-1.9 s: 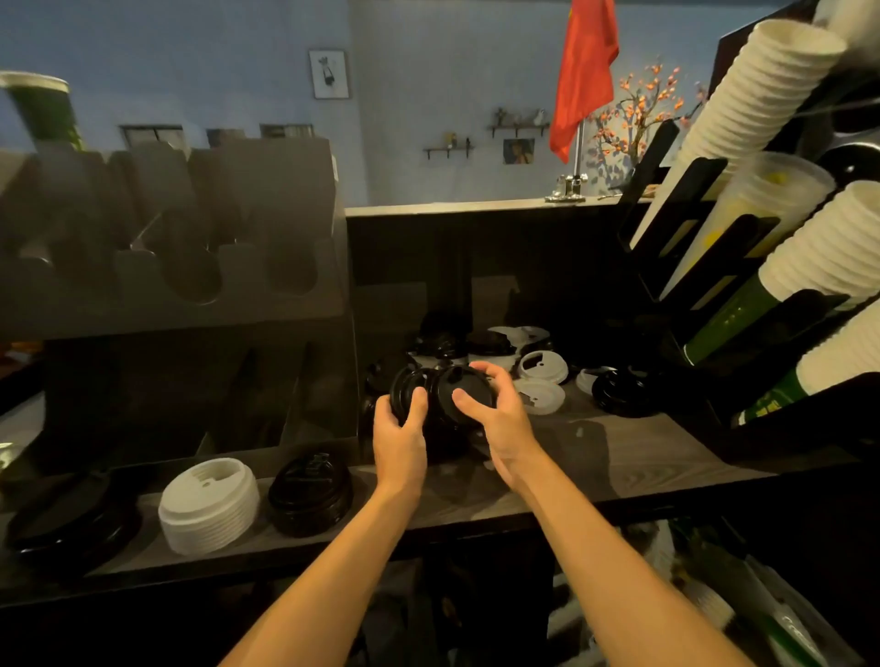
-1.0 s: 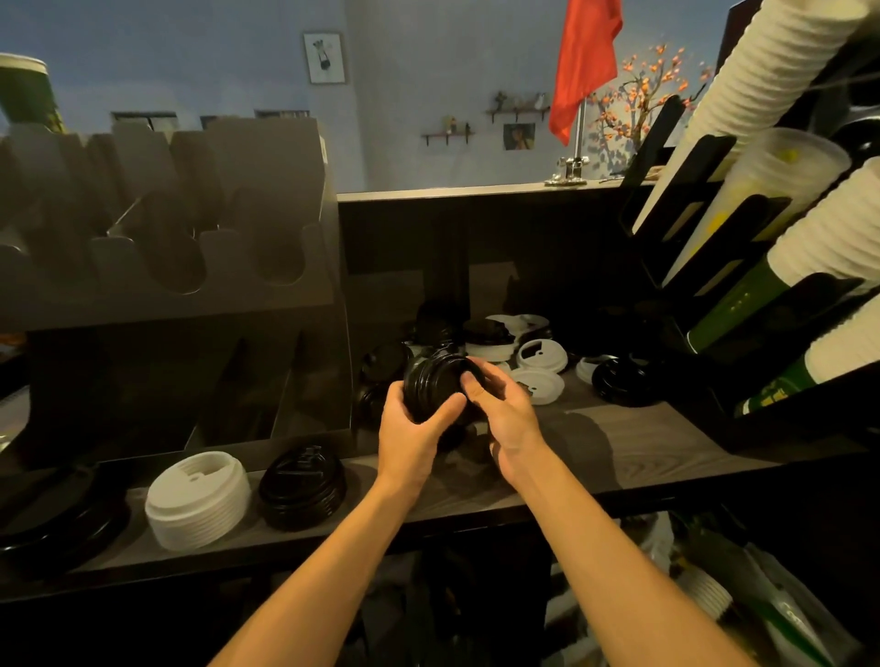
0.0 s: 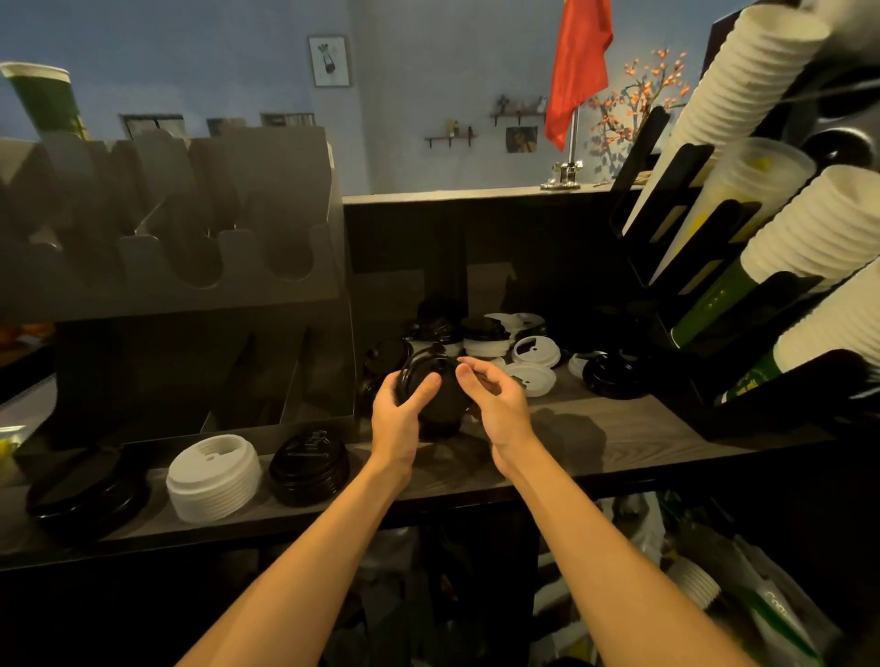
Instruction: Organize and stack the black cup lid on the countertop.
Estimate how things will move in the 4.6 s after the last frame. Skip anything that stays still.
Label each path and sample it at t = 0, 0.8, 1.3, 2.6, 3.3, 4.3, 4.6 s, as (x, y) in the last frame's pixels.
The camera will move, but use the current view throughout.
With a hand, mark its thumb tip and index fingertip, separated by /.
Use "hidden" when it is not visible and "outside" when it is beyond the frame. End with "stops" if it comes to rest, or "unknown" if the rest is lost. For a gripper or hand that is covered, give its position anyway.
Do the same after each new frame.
stack of black cup lids: (428, 386) (417, 392) (418, 387) (409, 401) (383, 396) (400, 396) (398, 398)
black cup lid: (439, 389) (435, 398) (443, 393) (468, 384) (470, 381) (444, 387) (464, 383)
left hand: (436, 374)/(427, 369) (412, 385)/(422, 385) (410, 389)/(419, 401) (401, 386)/(404, 394) (395, 385)/(402, 397) (424, 400)/(415, 393) (422, 399)/(405, 386)
right hand: (459, 363)/(459, 356) (453, 372)/(448, 355) (420, 392)/(444, 355) (487, 362)/(482, 357) (493, 358)/(465, 359) (441, 371)/(453, 364) (459, 371)/(468, 361)

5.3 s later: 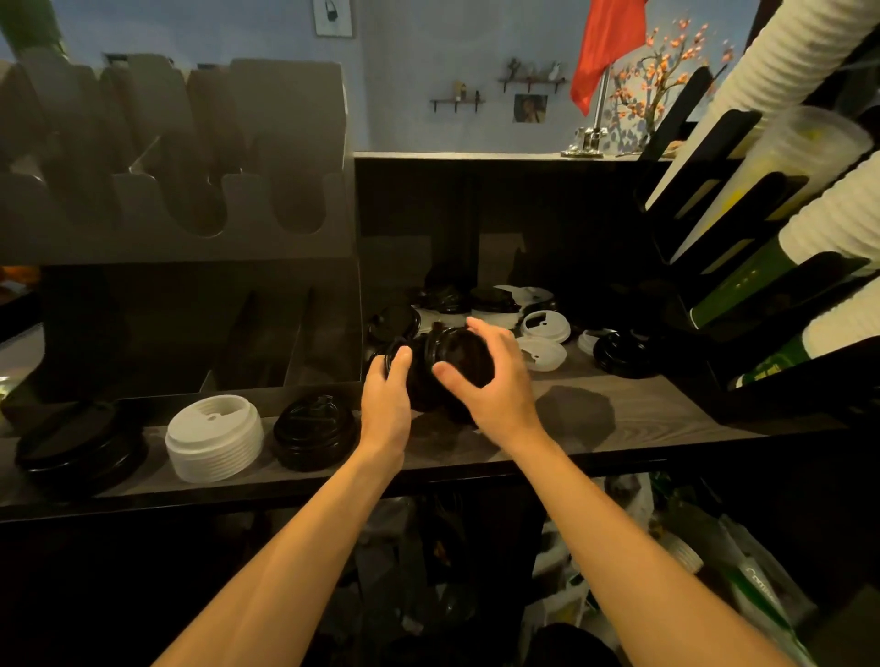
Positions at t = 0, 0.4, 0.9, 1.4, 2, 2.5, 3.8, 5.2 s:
stack of black cup lids: (403, 369) (416, 358) (425, 374) (337, 347) (40, 382) (47, 409) (51, 420) (51, 420)
black cup lid: (461, 359) (442, 362) (432, 377) (341, 350) (40, 378) (47, 405) (51, 417) (51, 417)
left hand: (404, 340)/(406, 343) (429, 351)/(419, 349) (426, 359)/(423, 360) (335, 328)/(326, 315) (3, 358)/(8, 363) (15, 390)/(22, 398) (33, 377)/(28, 362) (432, 389)/(423, 359)
right hand: (440, 359)/(468, 321) (416, 375)/(439, 331) (454, 347)/(444, 334) (374, 322)/(372, 311) (71, 344)/(94, 371) (79, 371)/(102, 409) (100, 376)/(117, 376) (438, 409)/(464, 354)

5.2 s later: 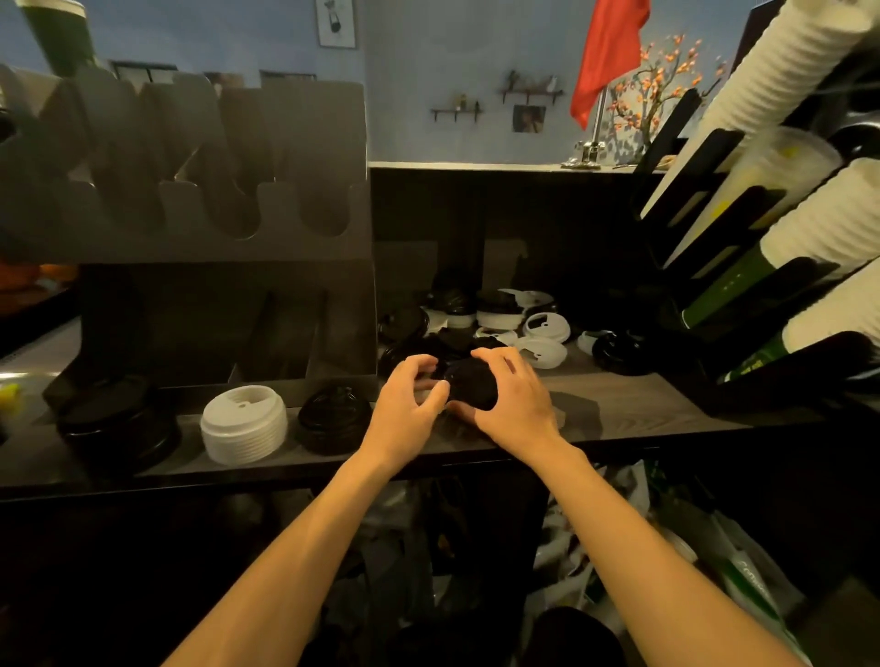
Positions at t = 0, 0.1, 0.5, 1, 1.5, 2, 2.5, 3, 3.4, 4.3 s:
glossy black cup lid: (467, 384) (466, 378) (378, 373) (328, 401) stops
black cup lid: hidden hidden hidden hidden hidden hidden (489, 348) (495, 349) (506, 343) (508, 340)
black cup lid: hidden hidden hidden hidden hidden hidden (456, 344) (456, 340) (462, 340) (476, 328)
left hand: (445, 381)/(436, 354) (445, 378)/(432, 350) (352, 359)/(361, 333) (317, 399)/(320, 377) (309, 397)/(332, 387) (427, 370)/(437, 351) (475, 353)/(463, 331) (461, 333)/(449, 319) (474, 347)/(448, 317) (480, 315)/(471, 304)
right hand: (450, 400)/(474, 350) (448, 392)/(475, 343) (372, 411)/(388, 324) (310, 418)/(356, 373) (307, 425)/(342, 377) (464, 363)/(485, 341) (485, 355)/(500, 325) (480, 363)/(504, 320) (491, 364)/(519, 307) (509, 329)/(518, 308)

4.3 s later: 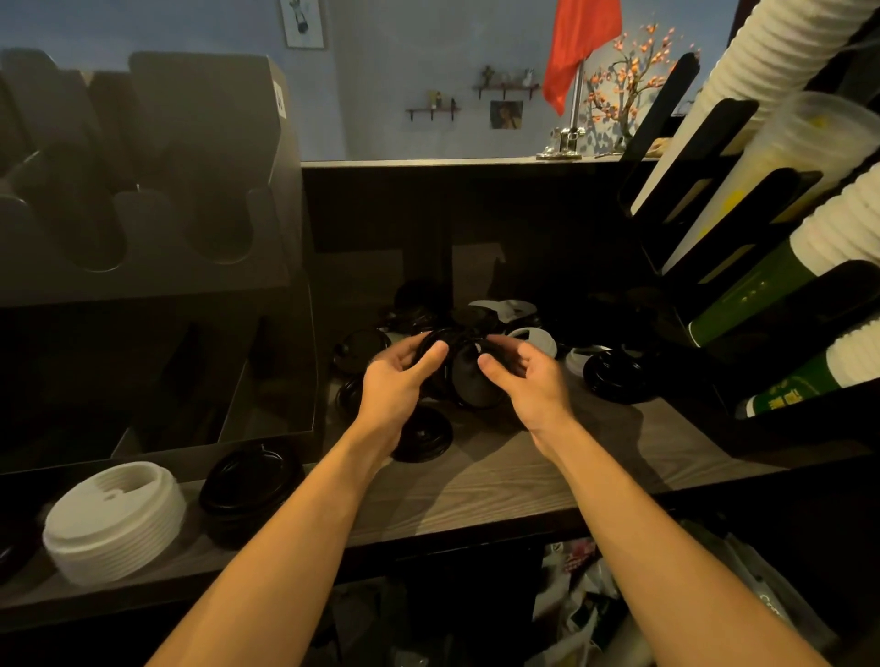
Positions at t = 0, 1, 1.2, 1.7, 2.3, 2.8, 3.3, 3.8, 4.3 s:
black cup lid: (480, 373) (473, 372) (471, 371) (464, 375) (281, 402) outside outside outside outside
black cup lid: (440, 360) (461, 367) (461, 367) (457, 372) (284, 396) outside outside outside outside
left hand: (443, 344)/(432, 329) (462, 359)/(433, 326) (454, 367)/(450, 345) (454, 359)/(438, 339) (253, 387)/(233, 369) outside outside outside outside
right hand: (480, 359)/(490, 332) (476, 360)/(487, 333) (475, 362)/(487, 337) (481, 357)/(482, 340) (319, 361)/(321, 354) outside/(4, 441) outside outside outside

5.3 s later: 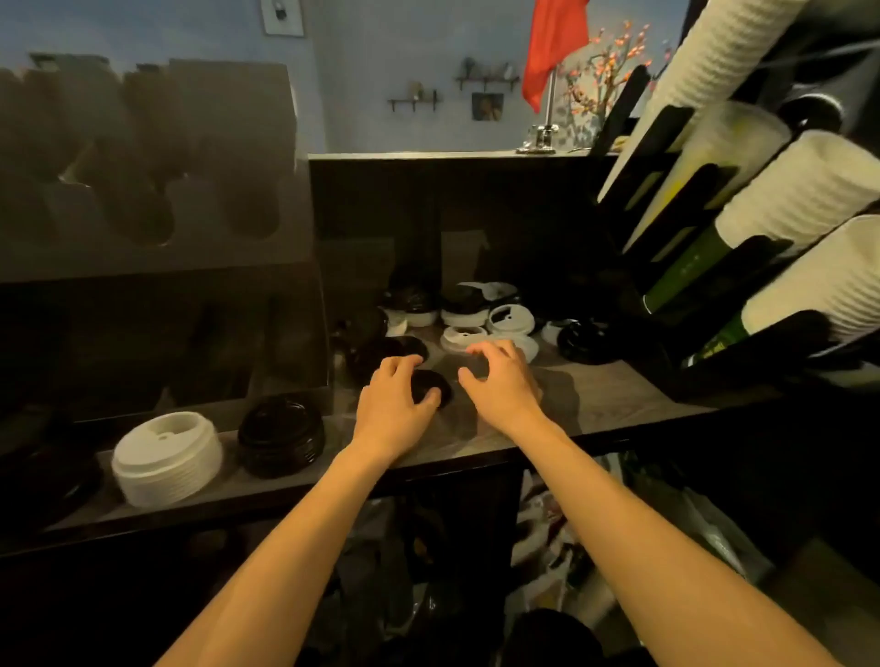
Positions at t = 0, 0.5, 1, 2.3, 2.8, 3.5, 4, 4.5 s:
glossy black cup lid: (428, 389) (432, 377) (460, 362) (459, 377) (407, 365) (380, 331) (393, 318) (403, 322)
glossy black cup lid: hidden hidden hidden (408, 347) (417, 342) (427, 336) (414, 316) (414, 321)
matte black cup lid: (392, 355) (392, 355) (402, 354) (403, 387) (405, 397) stops
white cup lid: (520, 349) (484, 363) hidden hidden (516, 371) stops
left hand: (438, 386)/(422, 356) (452, 394)/(417, 348) (437, 385)/(398, 322) (385, 352)/(388, 349) (402, 342)/(407, 350) (385, 308)/(379, 310) (385, 304)/(391, 314) (414, 312)/(395, 315)
right hand: (460, 365)/(467, 352) (470, 367)/(481, 352) (466, 353)/(467, 326) (452, 359)/(452, 342) (417, 332)/(408, 314) (413, 349)/(430, 318) (396, 328)/(416, 291) (393, 338)/(413, 294)

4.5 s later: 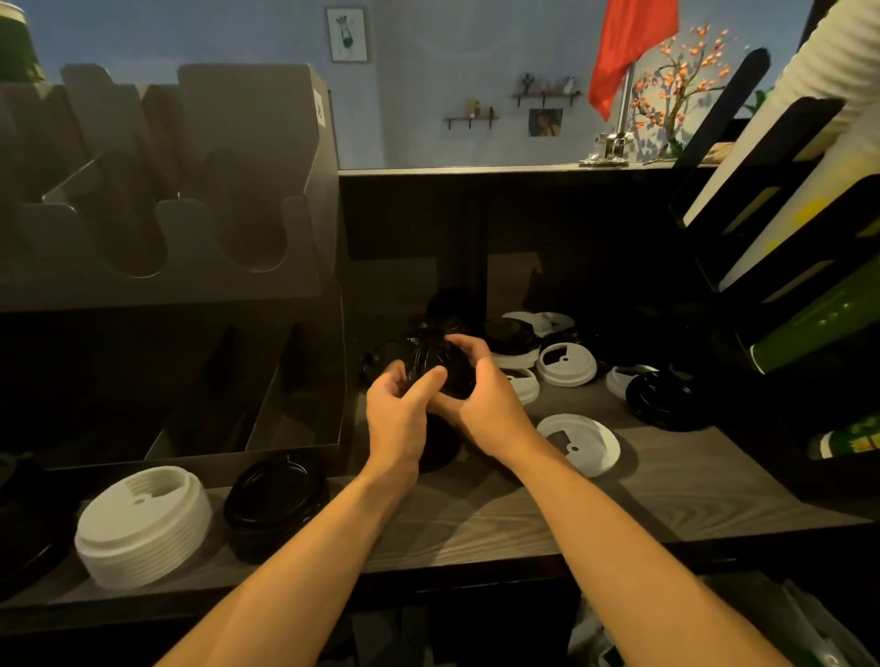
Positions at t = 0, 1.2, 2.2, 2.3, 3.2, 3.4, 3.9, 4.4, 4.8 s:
glossy black cup lid: (435, 369) (445, 371) (411, 406) (408, 415) (281, 467) (241, 495) (261, 496) stops
glossy black cup lid: (448, 369) (448, 373) (424, 410) (420, 418) (289, 461) (245, 486) (263, 488) (264, 496) (264, 496)
matte black cup lid: (437, 446) (437, 446) (437, 446) (437, 446) (437, 446) (437, 446) (437, 446) (437, 446) (447, 461)
left hand: (448, 361)/(426, 359) (443, 362)/(434, 350) (412, 371)/(399, 364) (412, 382)/(398, 373) (276, 438)/(251, 395) (216, 462)/(210, 436) (243, 480)/(237, 460) (254, 475)/(249, 451) (401, 472)/(406, 438)
right hand: (421, 389)/(449, 334) (459, 357)/(462, 334) (395, 468)/(426, 397) (396, 475)/(430, 407) (332, 438)/(335, 426) (289, 443)/(308, 440) (299, 448)/(319, 434) (293, 443)/(307, 457) (405, 508)/(427, 470)

